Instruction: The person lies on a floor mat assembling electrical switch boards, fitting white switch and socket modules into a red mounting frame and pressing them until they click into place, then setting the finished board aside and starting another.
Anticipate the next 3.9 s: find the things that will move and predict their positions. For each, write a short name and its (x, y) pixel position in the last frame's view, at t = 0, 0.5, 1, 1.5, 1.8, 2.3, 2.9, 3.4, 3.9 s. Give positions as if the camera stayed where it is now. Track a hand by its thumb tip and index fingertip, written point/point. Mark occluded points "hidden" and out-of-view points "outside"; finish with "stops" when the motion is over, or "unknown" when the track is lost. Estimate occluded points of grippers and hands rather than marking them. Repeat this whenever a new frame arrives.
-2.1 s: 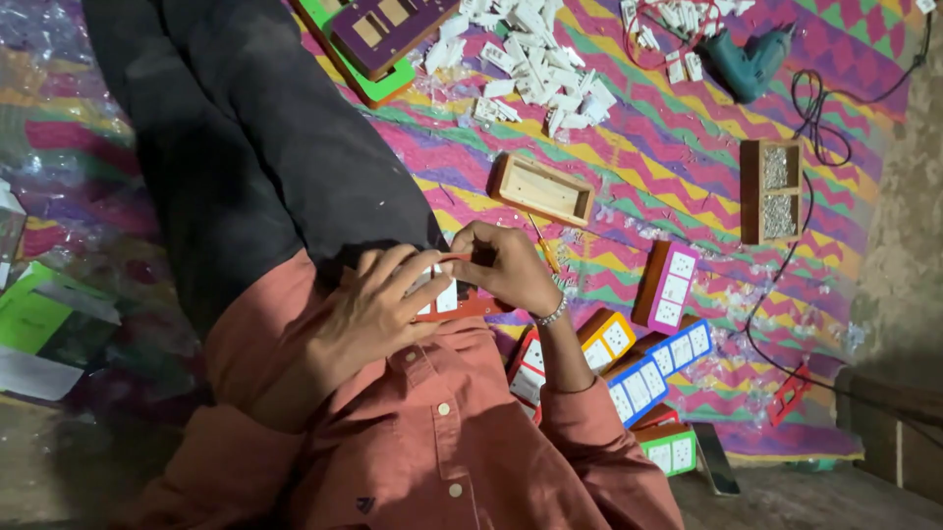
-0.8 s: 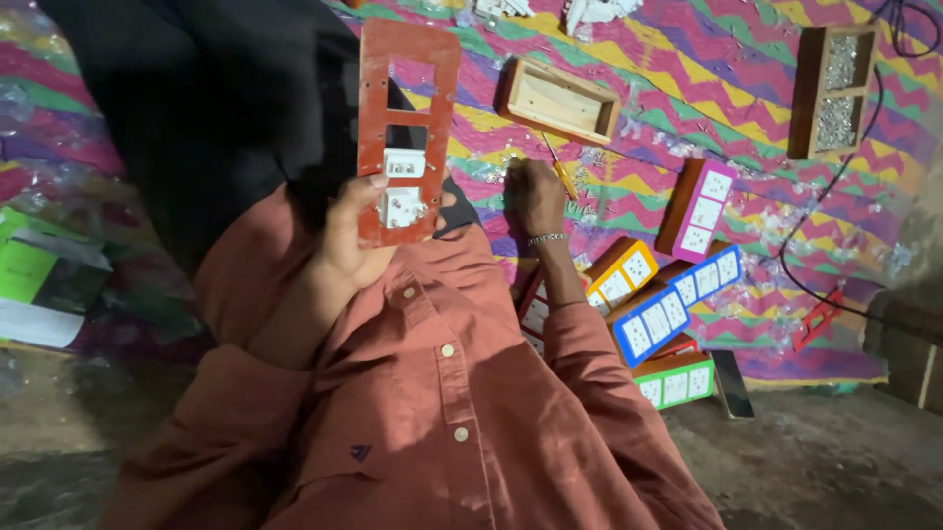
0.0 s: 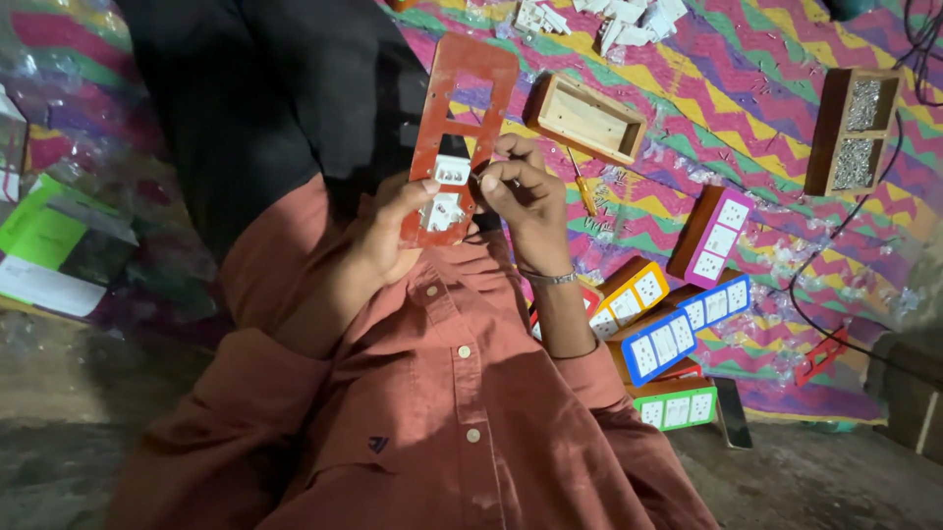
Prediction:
red mounting frame with white switch and socket modules: (458, 143) (464, 147) (460, 146) (463, 148) (461, 149) (464, 154) (463, 156) (467, 159) (473, 164)
left hand: (428, 185)/(461, 176) (437, 187)/(463, 180) (431, 181)/(457, 170) (433, 185)/(459, 174) (430, 186)/(456, 171) (429, 193)/(461, 178) (429, 193)/(462, 187) (436, 195)/(468, 189) (443, 199)/(468, 189)
right hand: (486, 182)/(482, 183) (485, 179)/(483, 180) (479, 191)/(484, 175) (478, 190)/(488, 183) (474, 193)/(481, 169) (476, 199)/(487, 179) (472, 199)/(484, 182) (486, 205)/(486, 188) (484, 204)/(490, 198)

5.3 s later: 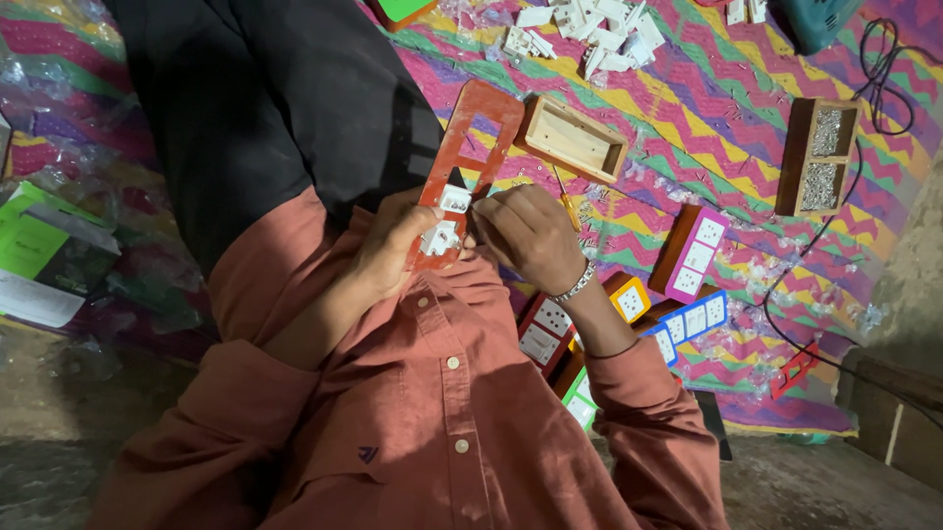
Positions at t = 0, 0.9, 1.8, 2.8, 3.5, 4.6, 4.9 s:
left hand: (432, 213)/(459, 205) (433, 214)/(457, 203) (431, 220)/(460, 210) (432, 219)/(460, 215) (435, 217)/(462, 204) (423, 222)/(456, 217) (415, 213)/(455, 225)
right hand: (475, 226)/(481, 204) (475, 217)/(481, 204) (469, 214)/(484, 215) (471, 215)/(482, 209) (523, 205)/(505, 205) (469, 219)/(461, 205) (473, 216)/(461, 212)

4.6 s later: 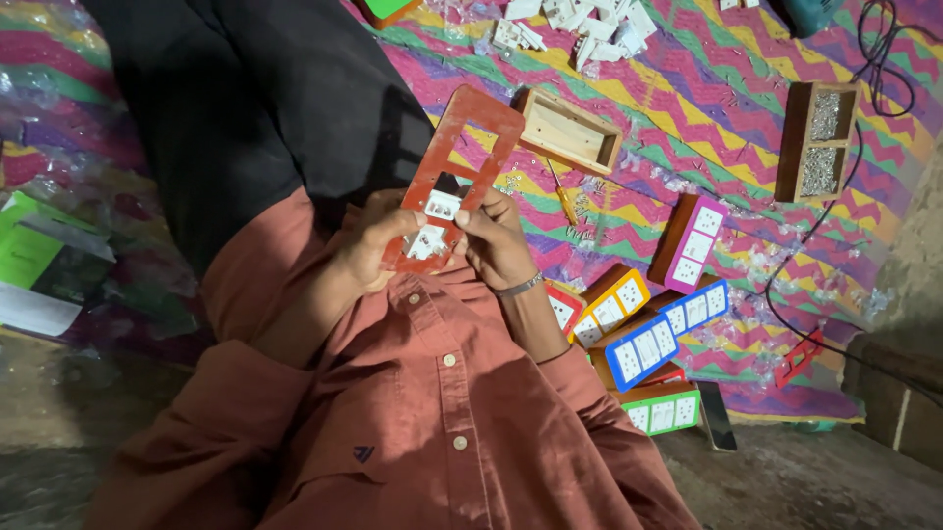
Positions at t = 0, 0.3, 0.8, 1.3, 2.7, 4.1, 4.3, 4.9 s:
left hand: (416, 217)/(450, 211) (408, 208)/(448, 220) (394, 211)/(446, 226) (392, 195)/(444, 213) (384, 205)/(439, 219) (403, 225)/(452, 209) (407, 225)/(453, 206) (412, 225)/(455, 217)
right hand: (463, 213)/(455, 199) (468, 210)/(455, 206) (462, 215)/(456, 211) (458, 214)/(446, 210) (550, 221)/(549, 222) (577, 199)/(578, 203) (524, 197)/(529, 193) (531, 198)/(524, 199)

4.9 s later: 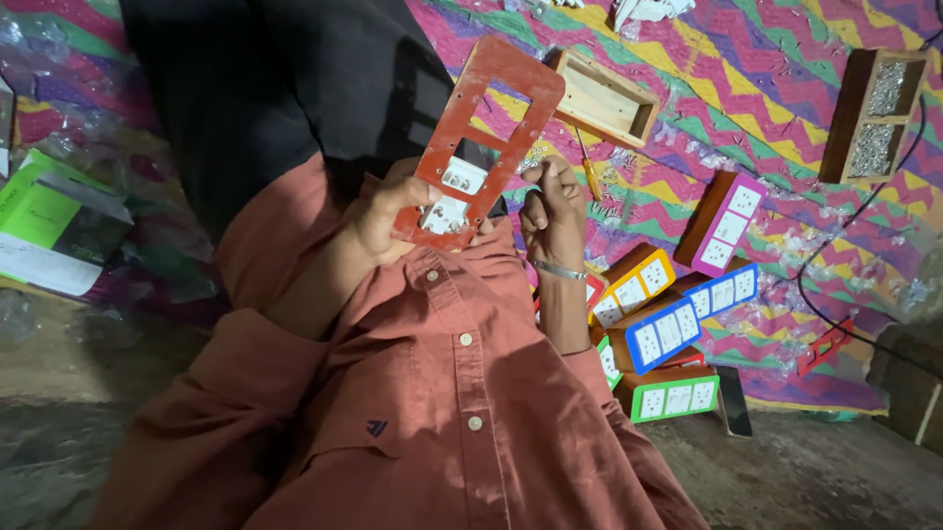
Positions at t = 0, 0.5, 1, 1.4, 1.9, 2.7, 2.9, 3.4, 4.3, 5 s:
right hand: (556, 167)/(548, 168) (507, 181)/(500, 174) (488, 190)/(490, 184) (484, 195)/(482, 189) (511, 177)/(486, 185) (492, 200)/(489, 198) (497, 193)/(492, 193) (499, 193)/(493, 195) (563, 178)/(549, 169) (536, 203)/(530, 192)

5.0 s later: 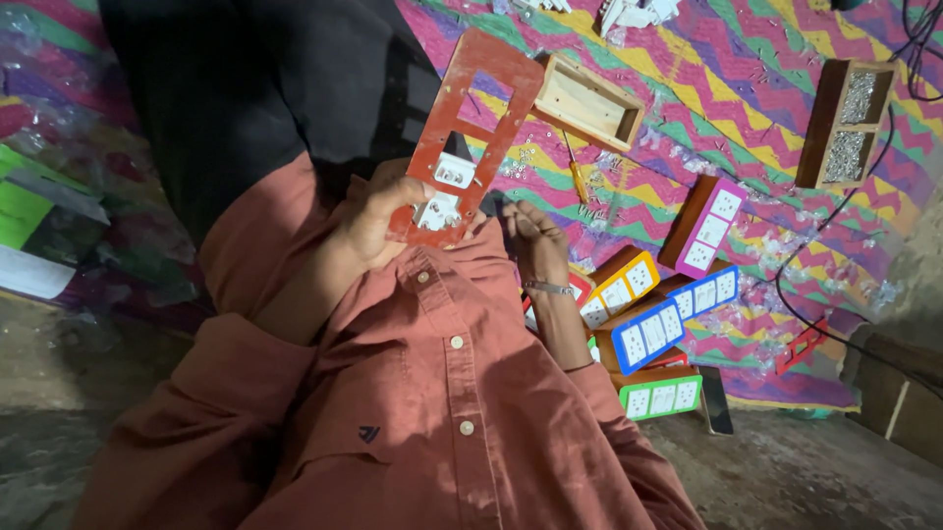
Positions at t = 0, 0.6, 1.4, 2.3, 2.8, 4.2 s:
right hand: (524, 205)/(518, 193) (497, 202)/(497, 188) (479, 188)/(488, 182) (461, 195)/(484, 190) (467, 202)/(490, 189) (494, 224)/(482, 196)

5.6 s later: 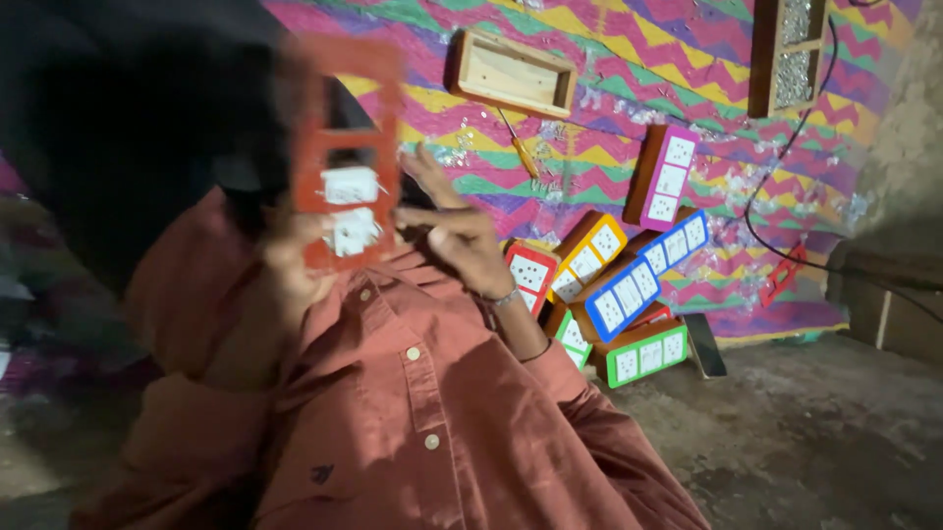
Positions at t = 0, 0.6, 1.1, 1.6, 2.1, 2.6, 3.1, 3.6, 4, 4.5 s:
red mounting frame with white switch and socket modules: (346, 155) (398, 169) (405, 166) (407, 161) (407, 156) (369, 122) (384, 130) (382, 131) (384, 133) (397, 139)
left hand: (328, 216)/(351, 151) (396, 220)/(384, 160) (409, 225)/(383, 199) (409, 228)/(389, 196) (410, 213)/(408, 190) (370, 208)/(333, 172) (357, 211)/(344, 179) (331, 179)/(354, 171) (334, 177)/(350, 180) (356, 185)/(353, 191)
right hand: (432, 230)/(411, 200) (541, 143)/(549, 138) (565, 145)/(558, 146) (428, 204)/(422, 192) (482, 187)/(484, 186) (476, 159)/(482, 134) (473, 147)/(476, 138) (455, 162)/(460, 146) (460, 150)/(468, 144) (453, 183)/(457, 172)

